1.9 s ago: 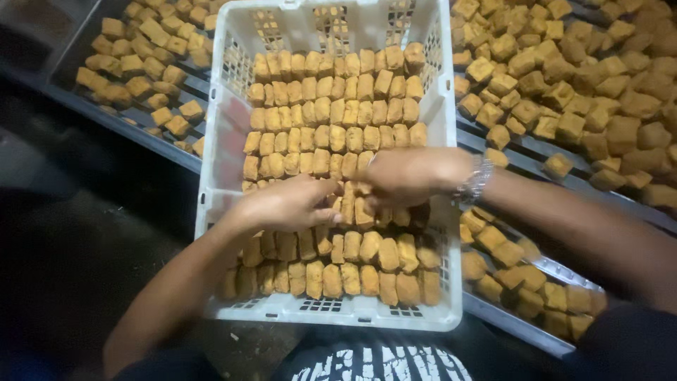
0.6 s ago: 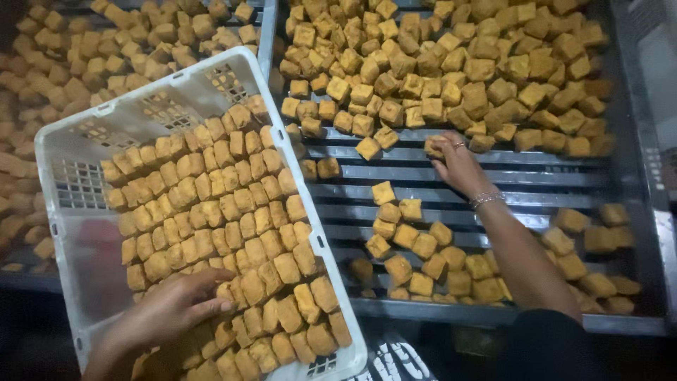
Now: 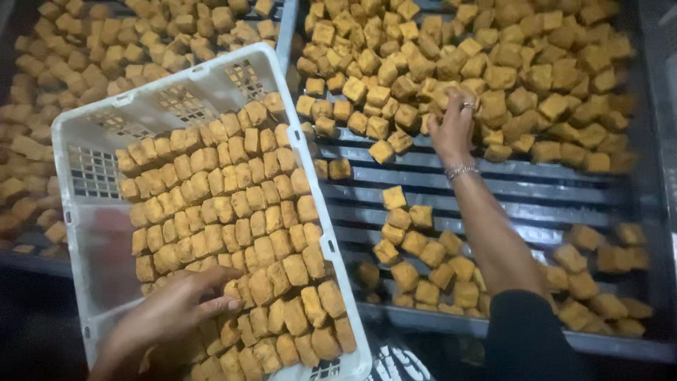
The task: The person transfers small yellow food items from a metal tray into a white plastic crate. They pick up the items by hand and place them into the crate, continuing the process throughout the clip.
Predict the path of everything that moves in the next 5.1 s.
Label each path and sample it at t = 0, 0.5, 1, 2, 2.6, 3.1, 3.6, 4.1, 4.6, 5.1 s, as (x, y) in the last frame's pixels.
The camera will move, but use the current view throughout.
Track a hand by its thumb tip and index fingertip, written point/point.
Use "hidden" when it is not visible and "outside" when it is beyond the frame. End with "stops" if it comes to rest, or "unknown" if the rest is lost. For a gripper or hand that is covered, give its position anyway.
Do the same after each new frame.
bunch of fried tofu cubes: (449, 99) (405, 98) (399, 122) (315, 83) (183, 267) (185, 287) (196, 314) stops
bunch of fried tofu cubes: hidden hidden hidden hidden hidden hidden (379, 205) (402, 201) (445, 124) (426, 119)
left hand: (241, 304)/(241, 275) (233, 307)/(238, 276) (233, 307)/(236, 277) (134, 262)/(137, 245) (137, 295)/(144, 280) (162, 342)/(125, 324) (208, 307)/(197, 270) (189, 213)/(178, 198) (104, 204)/(99, 201) (117, 206)/(111, 204)
right hand: (427, 115)/(443, 89) (402, 125)/(405, 92) (387, 144)/(401, 110) (287, 164)/(277, 127) (196, 289)/(175, 288) (192, 303)/(157, 286) (382, 201)/(372, 188) (416, 214)/(409, 201) (424, 139)/(439, 121) (407, 127)/(426, 106)

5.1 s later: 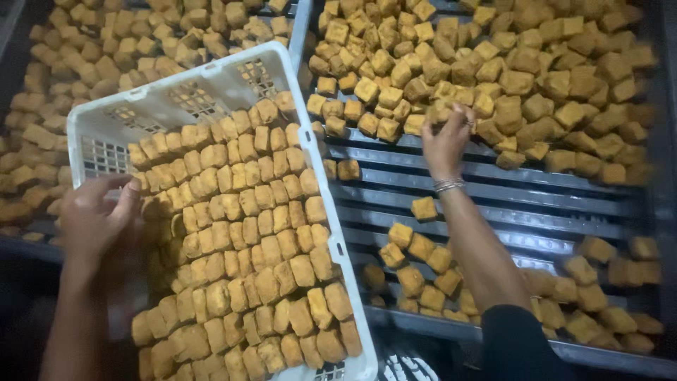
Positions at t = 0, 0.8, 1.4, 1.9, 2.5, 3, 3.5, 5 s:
bunch of fried tofu cubes: (444, 111) (381, 110) (391, 122) (389, 125) (369, 114) (243, 219) (255, 237) (285, 236)
left hand: (132, 184)/(127, 182) (142, 187)/(133, 185) (144, 186)/(132, 184) (148, 188)/(137, 183) (141, 179)/(131, 172) (226, 239)/(220, 225) (234, 263)/(234, 236) (239, 261)/(235, 233)
right hand: (424, 118)/(445, 98) (388, 131)/(375, 111) (389, 143)/(400, 113) (377, 153)/(384, 122) (352, 141)/(372, 98) (284, 217)/(235, 229) (268, 251)/(256, 232) (427, 221)/(440, 191)

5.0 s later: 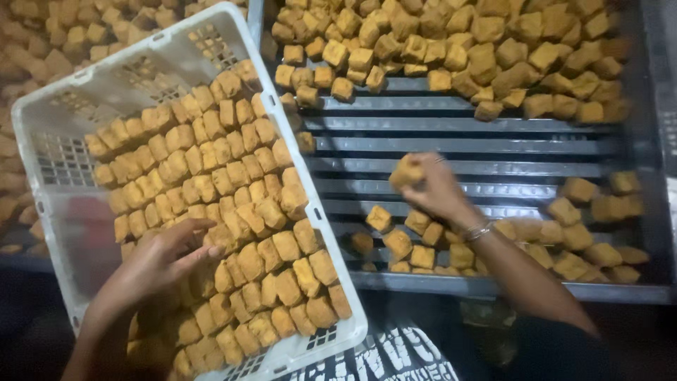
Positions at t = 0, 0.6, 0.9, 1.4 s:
bunch of fried tofu cubes: (407, 173) (514, 87) (513, 55) (496, 29)
right hand: (407, 189)/(417, 158) (488, 101)/(523, 82) (487, 75)/(510, 52) (462, 46)/(514, 13)

